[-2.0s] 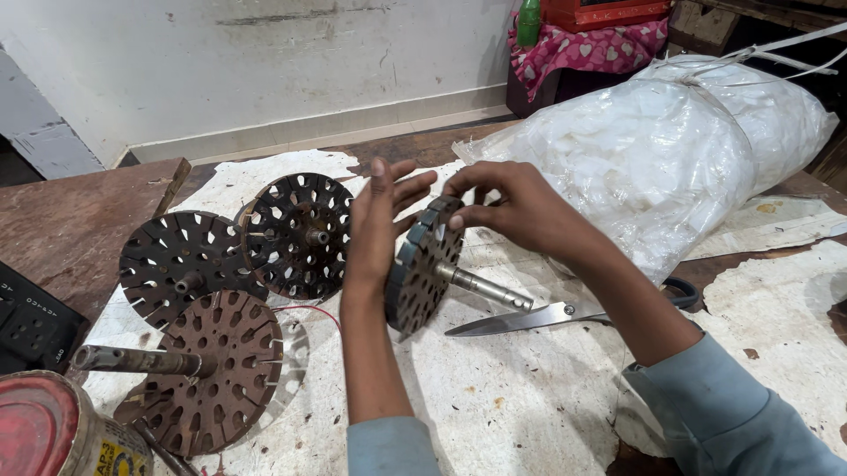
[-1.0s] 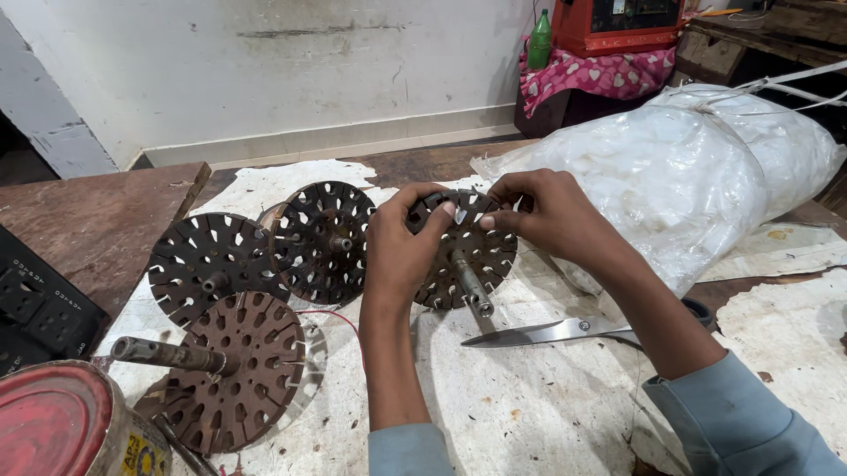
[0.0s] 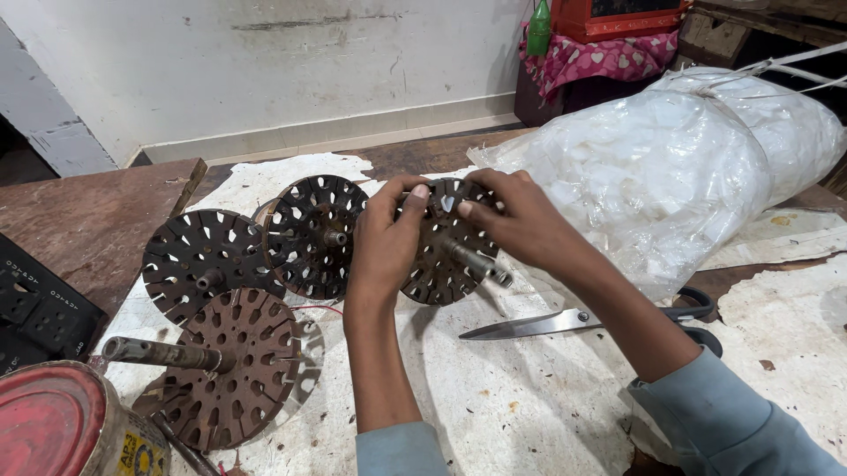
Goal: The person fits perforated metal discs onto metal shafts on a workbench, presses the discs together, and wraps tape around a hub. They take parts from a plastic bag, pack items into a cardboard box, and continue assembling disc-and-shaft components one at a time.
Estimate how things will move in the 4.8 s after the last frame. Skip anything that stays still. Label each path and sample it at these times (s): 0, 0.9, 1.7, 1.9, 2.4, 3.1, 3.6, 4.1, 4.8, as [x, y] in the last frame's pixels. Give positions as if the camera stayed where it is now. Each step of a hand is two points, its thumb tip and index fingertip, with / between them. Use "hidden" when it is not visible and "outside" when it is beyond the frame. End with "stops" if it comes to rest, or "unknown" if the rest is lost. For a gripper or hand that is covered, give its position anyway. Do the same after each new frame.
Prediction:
dark-rimmed perforated metal disc with shaft: [443, 242] [451, 246] [452, 251] [454, 253] [460, 255] [452, 246] [467, 244] [467, 240] [451, 244]
left hand: [423, 187]/[428, 189] [445, 181]/[444, 199] [422, 178]/[451, 200] [430, 181]/[457, 200] [448, 181]/[469, 194] [414, 176]/[432, 197] [439, 166]/[453, 192] [440, 166]/[455, 199] [410, 170]/[413, 220]
right hand: [459, 208]/[466, 202] [463, 207]/[469, 209] [469, 214]/[478, 203] [473, 221]/[483, 209] [479, 222]/[484, 213] [468, 204]/[465, 195] [475, 202]/[481, 206] [484, 202]/[477, 198] [478, 206]/[478, 176]

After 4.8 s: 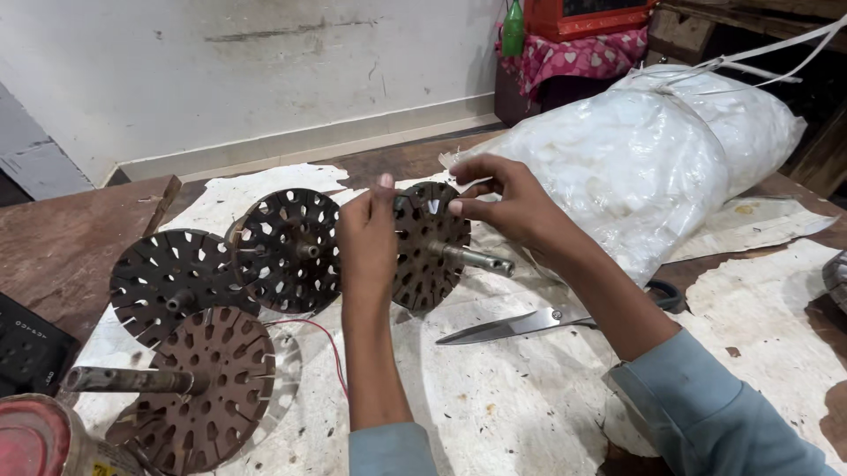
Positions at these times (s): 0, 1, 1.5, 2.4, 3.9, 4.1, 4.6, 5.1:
dark-rimmed perforated metal disc with shaft: [430, 247] [444, 218] [435, 227] [455, 221] [457, 224] [452, 223] [440, 232] [453, 236]
brass-rimmed perforated metal disc with shaft: [292, 251] [292, 251] [292, 251] [334, 215] [374, 268] [358, 262] [368, 254] [361, 248]
left hand: [386, 176]/[391, 225] [436, 230]/[437, 208] [365, 175]/[303, 145] [346, 219]/[299, 195] [337, 164]/[336, 209] [305, 168]/[316, 250] [283, 177]/[328, 241] [251, 216]/[314, 253]
right hand: [454, 208]/[454, 179] [466, 222]/[472, 205] [461, 231]/[458, 204] [483, 235]/[484, 217] [485, 228]/[470, 206] [481, 226]/[442, 173] [460, 234]/[451, 220] [473, 242]/[464, 223]

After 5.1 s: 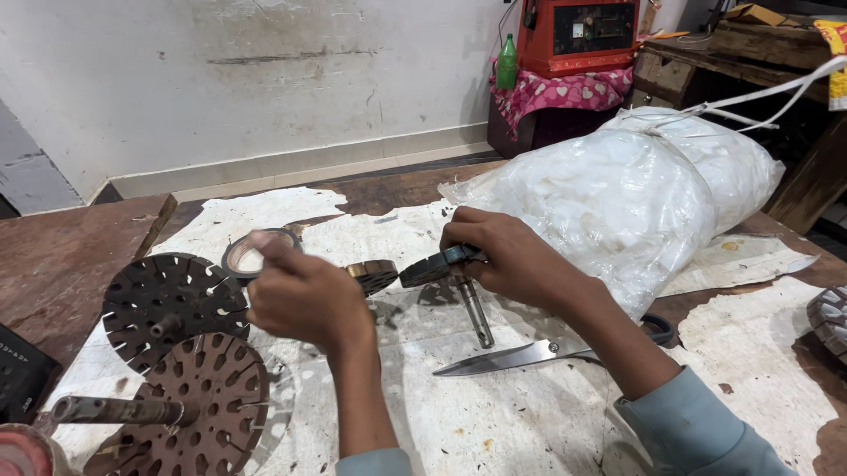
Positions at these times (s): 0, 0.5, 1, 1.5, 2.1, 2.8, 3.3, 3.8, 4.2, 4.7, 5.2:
brass-rimmed perforated metal disc with shaft: [357, 278] [359, 273] [336, 288] [330, 286] [330, 286] [332, 285] [334, 284] [329, 286] stops
left hand: [247, 242]/[309, 279] [378, 287]/[369, 266] [389, 273]/[396, 260] [392, 263]/[396, 262] [391, 269]/[394, 266] [397, 268]/[397, 267] [400, 263]/[404, 265] [393, 268]/[399, 269] [392, 269]/[398, 271] [391, 270]/[395, 266] [387, 270]/[392, 266]
right hand: [466, 272]/[459, 253] [463, 265]/[456, 242] [428, 274]/[423, 253] [435, 266]/[444, 253] [433, 266]/[442, 252] [436, 267]/[447, 252] [434, 268]/[445, 250] [434, 267]/[443, 251] [433, 270]/[442, 250] [466, 270]/[449, 240] [483, 262]/[475, 242]

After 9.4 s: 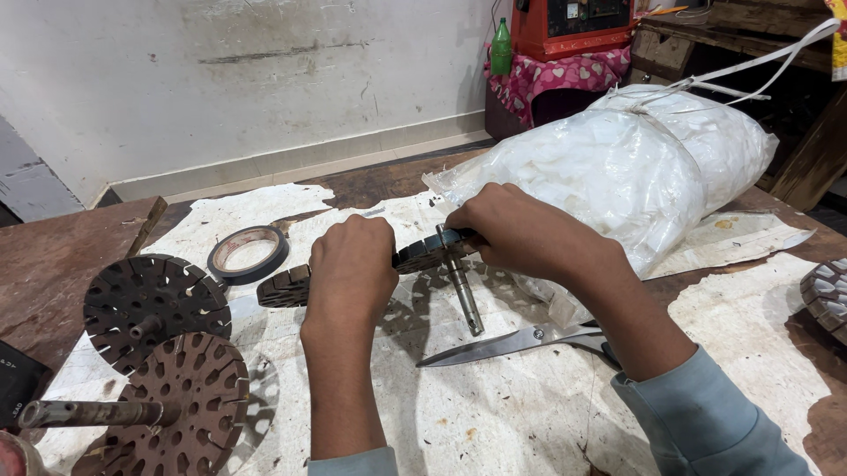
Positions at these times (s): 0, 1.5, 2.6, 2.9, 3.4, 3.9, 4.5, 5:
dark-rimmed perforated metal disc with shaft: [442, 250] [442, 249] [437, 247] [446, 247] [453, 264] stops
brass-rimmed perforated metal disc with shaft: [311, 284] [310, 285] [323, 296] [331, 313] [305, 330] stops
left hand: [367, 265]/[375, 264] [371, 269]/[378, 268] [325, 257]/[344, 235] [346, 272]/[339, 216] [455, 245]/[441, 230] [453, 236]/[443, 226] [446, 235]/[440, 229] [448, 234]/[446, 218]
right hand: [476, 240]/[468, 245] [479, 241]/[468, 242] [460, 245]/[457, 242] [479, 258]/[478, 249] [470, 254]/[467, 240] [471, 237]/[458, 220] [464, 235]/[452, 216] [463, 236]/[454, 219]

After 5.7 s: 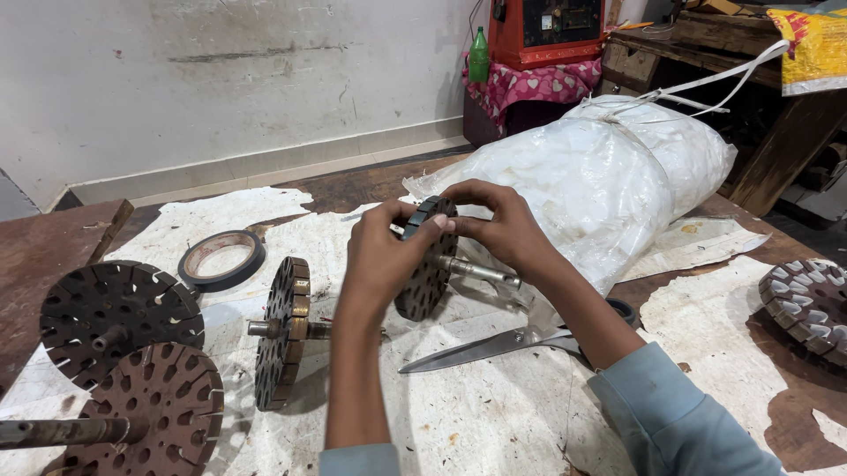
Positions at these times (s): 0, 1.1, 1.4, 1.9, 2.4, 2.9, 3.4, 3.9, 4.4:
dark-rimmed perforated metal disc with shaft: [430, 260] [454, 275] [451, 273] [442, 260] stops
left hand: [436, 221]/[426, 224] [450, 252]/[446, 204] [445, 255]/[426, 241] [417, 206]/[412, 215] [407, 209]/[408, 218] stops
right hand: [446, 228]/[444, 200] [472, 260]/[445, 216] [482, 250]/[446, 219] [442, 220]/[431, 199] [430, 222]/[427, 205] stops

